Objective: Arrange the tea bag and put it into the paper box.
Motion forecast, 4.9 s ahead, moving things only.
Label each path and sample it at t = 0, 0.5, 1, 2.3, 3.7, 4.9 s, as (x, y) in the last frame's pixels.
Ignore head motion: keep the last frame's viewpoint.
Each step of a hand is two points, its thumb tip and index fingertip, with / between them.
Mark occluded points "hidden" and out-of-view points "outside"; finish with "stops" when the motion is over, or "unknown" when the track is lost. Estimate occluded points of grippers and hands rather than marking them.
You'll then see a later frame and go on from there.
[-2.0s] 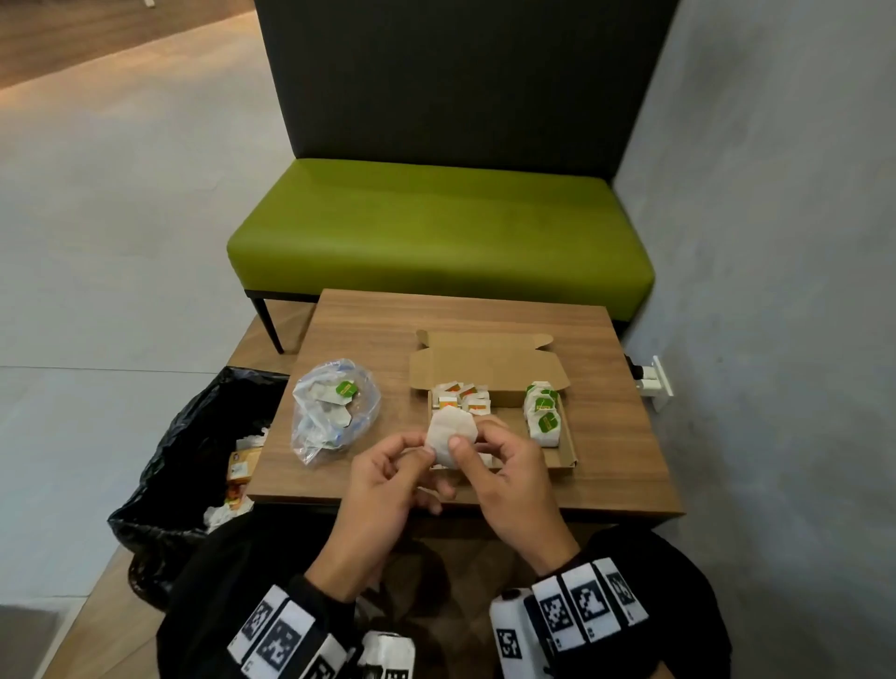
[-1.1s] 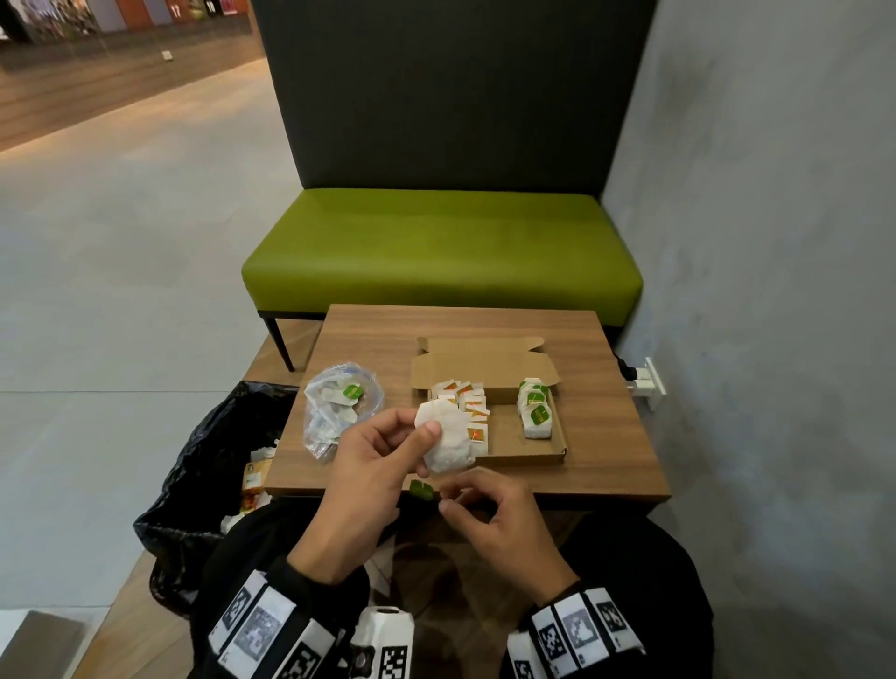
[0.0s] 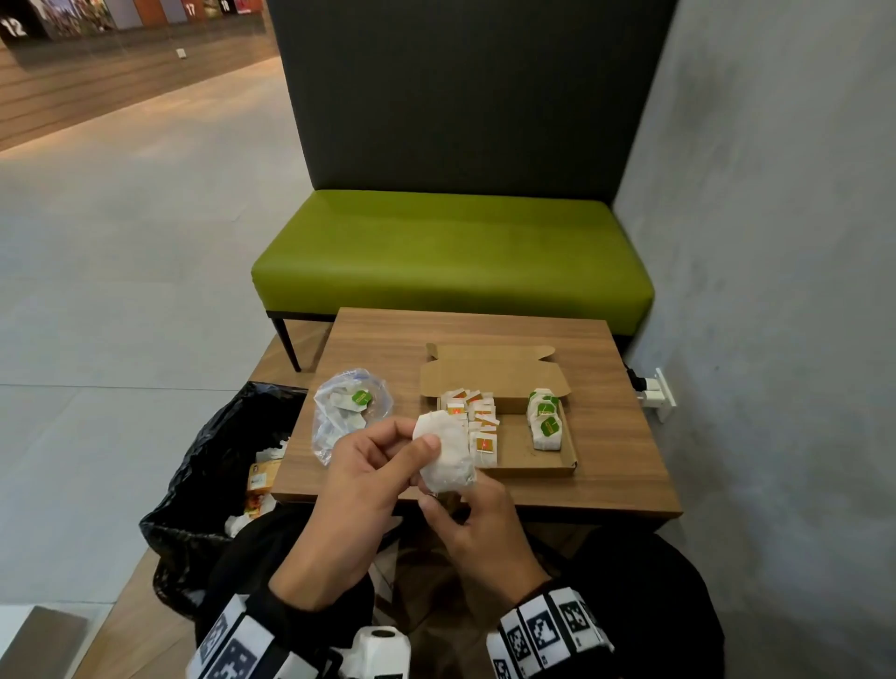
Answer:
white tea bag with green tag: (444, 451) (426, 432) (457, 488) (471, 469) (549, 438) (542, 427)
left hand: (433, 439)/(444, 437) (424, 434)/(426, 429) (450, 494)/(454, 479) (450, 471)/(463, 457) (500, 476)/(498, 449) (437, 425)/(441, 412)
right hand: (417, 497)/(418, 475) (427, 545)/(447, 528) (460, 481)/(457, 470) (472, 455)/(467, 458) (552, 434)/(549, 431) (517, 426)/(525, 415)

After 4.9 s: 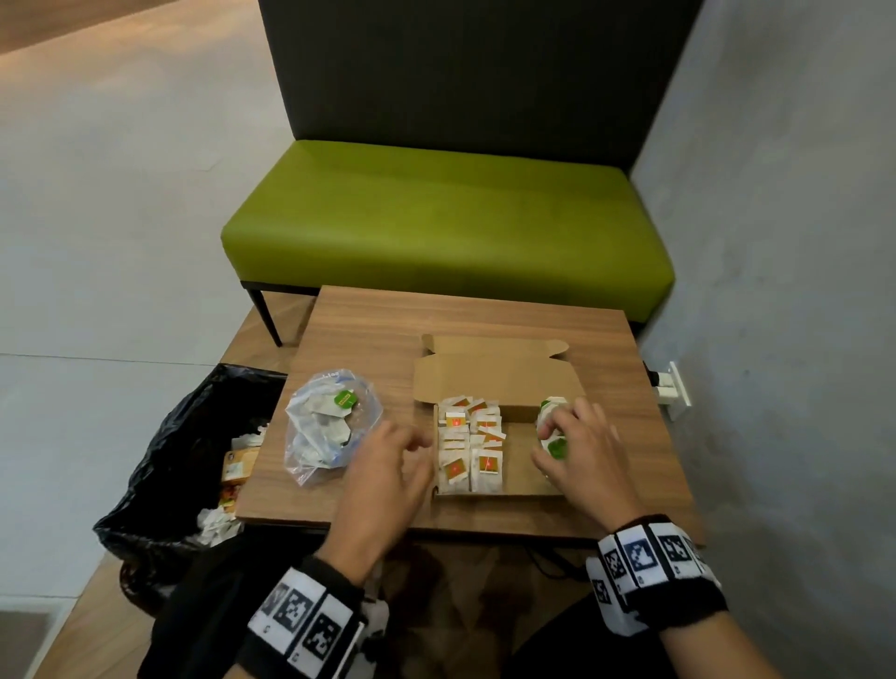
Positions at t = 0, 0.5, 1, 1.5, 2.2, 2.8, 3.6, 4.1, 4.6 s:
clear plastic zip bag: (330, 423) (334, 418) (337, 427) (338, 423) (353, 429) stops
white tea bag with green tag: hidden hidden hidden hidden (458, 465) (515, 479) (560, 466) stops
left hand: (434, 452)/(439, 436) (325, 437)/(318, 397) (332, 461)/(331, 400) (341, 445)/(315, 392) (440, 433)/(463, 453) (510, 483)/(513, 464) (500, 525)/(493, 475) (498, 524)/(493, 475) (400, 443)/(390, 427)
right hand: (527, 448)/(537, 436) (353, 417)/(353, 407) (351, 421)/(367, 410) (359, 425)/(362, 420) (471, 453)/(461, 438) (513, 475)/(510, 463) (557, 466)/(556, 459) (556, 453)/(561, 435) (541, 435)/(544, 434)

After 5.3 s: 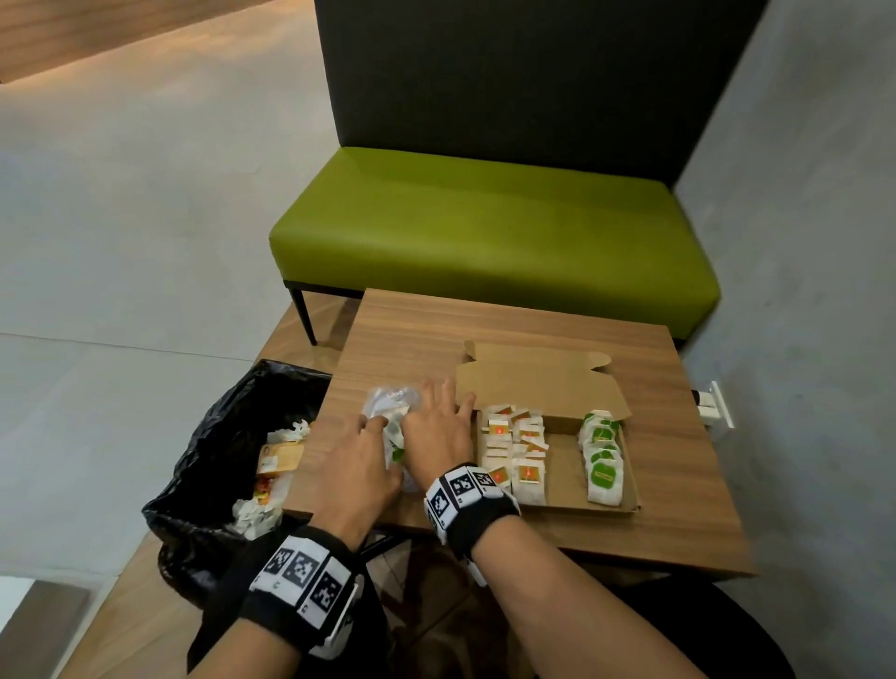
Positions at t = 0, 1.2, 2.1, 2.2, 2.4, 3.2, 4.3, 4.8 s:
clear plastic zip bag: (391, 427) (402, 438) (402, 438) (402, 438) (402, 438) (402, 438) (391, 446) (446, 503)
white tea bag with green tag: hidden (519, 482) (608, 490) (605, 487) (606, 490) (603, 485) (614, 484) (614, 484)
left hand: (393, 460)/(384, 417) (513, 482)/(517, 457) (539, 530)/(531, 478) (538, 528)/(531, 476) (538, 528)/(531, 477) (538, 527)/(531, 478) (358, 453)/(359, 426) (402, 476)/(417, 485)
right hand: (410, 446)/(416, 430) (518, 458)/(498, 437) (613, 475)/(607, 471) (611, 468)/(608, 465) (605, 467)/(604, 462) (598, 495)/(614, 427) (418, 409)/(431, 390) (501, 485)/(482, 488)

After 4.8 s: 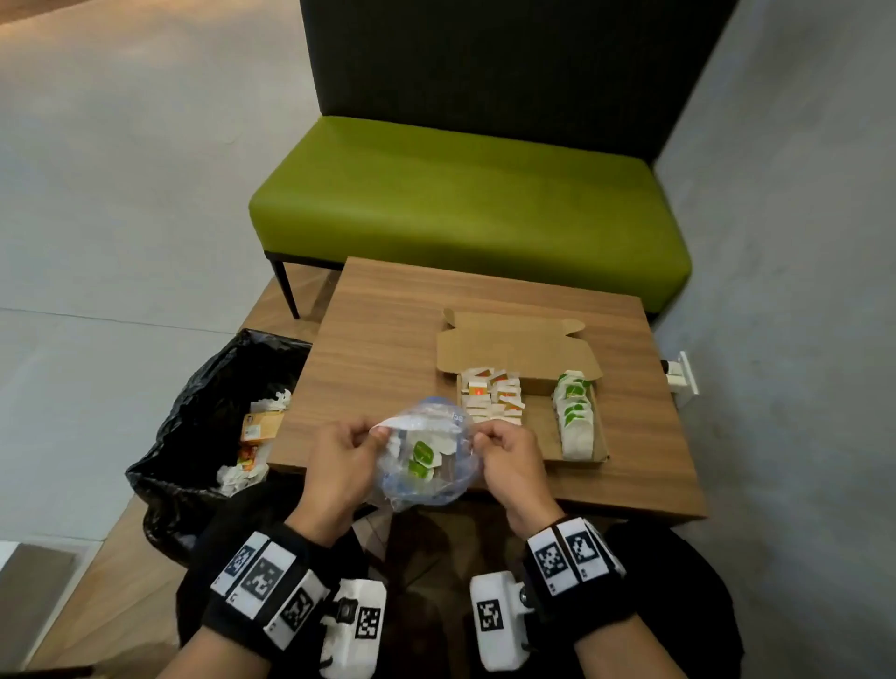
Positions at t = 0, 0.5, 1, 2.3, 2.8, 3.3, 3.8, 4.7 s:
clear plastic zip bag: (424, 454) (431, 524) (453, 565) (461, 575) (478, 591) (481, 562) (495, 570) (497, 524)
bunch of green-tagged tea bags: hidden hidden hidden (469, 569) (478, 582) (475, 550) (496, 563) (502, 512)
left hand: (382, 429)/(397, 437) (396, 499)/(407, 507) (466, 505)/(467, 487) (410, 502)/(423, 512) (461, 497)/(449, 535) (421, 484)/(417, 544) (491, 520)/(474, 535) (491, 458)/(496, 464)
right hand: (477, 437)/(458, 440) (486, 494)/(465, 485) (493, 512)/(465, 506) (507, 525)/(485, 542) (500, 520)/(496, 507) (530, 527)/(517, 525) (526, 503)/(508, 504) (540, 478)/(512, 474)

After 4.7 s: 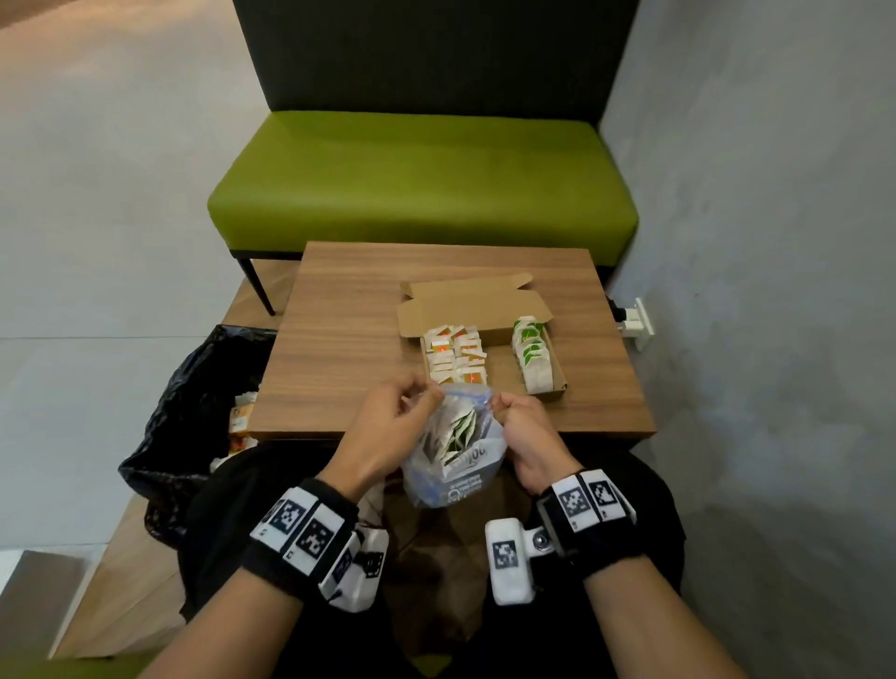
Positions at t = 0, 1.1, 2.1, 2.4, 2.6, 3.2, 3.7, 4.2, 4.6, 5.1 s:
clear plastic zip bag: (454, 447) (417, 425) (351, 363) (340, 341) (343, 340) (340, 332) (319, 319) stops
bunch of green-tagged tea bags: (456, 435) (406, 418) (346, 338) (372, 300) (399, 320) (402, 276) (405, 276) (383, 341) (372, 348) (374, 348)
left hand: (437, 385)/(444, 392) (364, 378)/(382, 402) (298, 320)/(308, 341) (297, 299)/(303, 323) (316, 296)/(311, 317) (371, 374)/(364, 341) (347, 354)/(345, 324) (388, 362)/(372, 331) (368, 358)/(377, 350) (369, 354)/(374, 347)
right hand: (491, 406)/(466, 406) (413, 407)/(419, 390) (350, 342)/(356, 353) (381, 304)/(384, 321) (404, 322)/(412, 333) (405, 274)/(413, 292) (413, 278)/(422, 295) (382, 338)/(396, 346) (391, 341)/(390, 345) (381, 351)/(392, 342)

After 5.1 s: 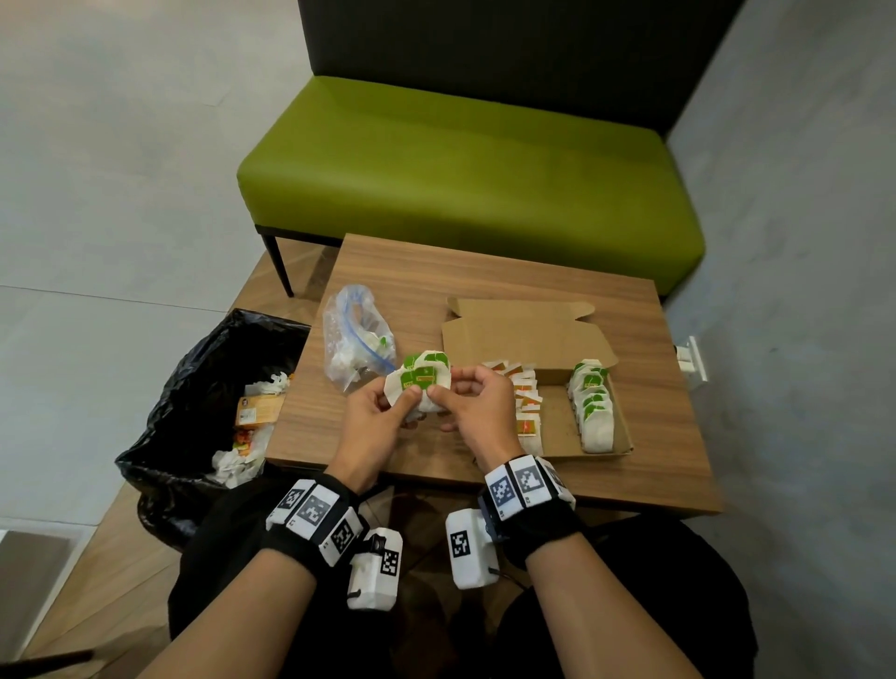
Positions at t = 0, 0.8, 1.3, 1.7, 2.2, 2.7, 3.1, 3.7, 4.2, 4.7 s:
bunch of green-tagged tea bags: (420, 381) (409, 382) (410, 390) (416, 394) (440, 403) (493, 448) (493, 421) (468, 408) (449, 411) (456, 415)
white tea bag with green tag: hidden (457, 390) (577, 373) (556, 385) (557, 377) stops
white tea bag with green tag: hidden hidden hidden hidden hidden hidden hidden (527, 406) (552, 394) (555, 385)
left hand: (414, 387)/(419, 378) (405, 385)/(412, 383) (407, 390)/(412, 387) (412, 395)/(416, 389) (436, 405)/(442, 403) (492, 447)/(497, 440) (485, 425)/(492, 421) (468, 407)/(476, 403) (451, 405)/(457, 402) (461, 413)/(468, 411)
right hand: (429, 386)/(443, 377) (462, 394)/(466, 390) (572, 376)/(579, 376) (555, 386)/(559, 374) (565, 368)/(566, 363) (563, 366)/(562, 360) (569, 358)/(566, 341) (534, 399)/(538, 392) (554, 384)/(560, 381) (568, 370)/(576, 364)

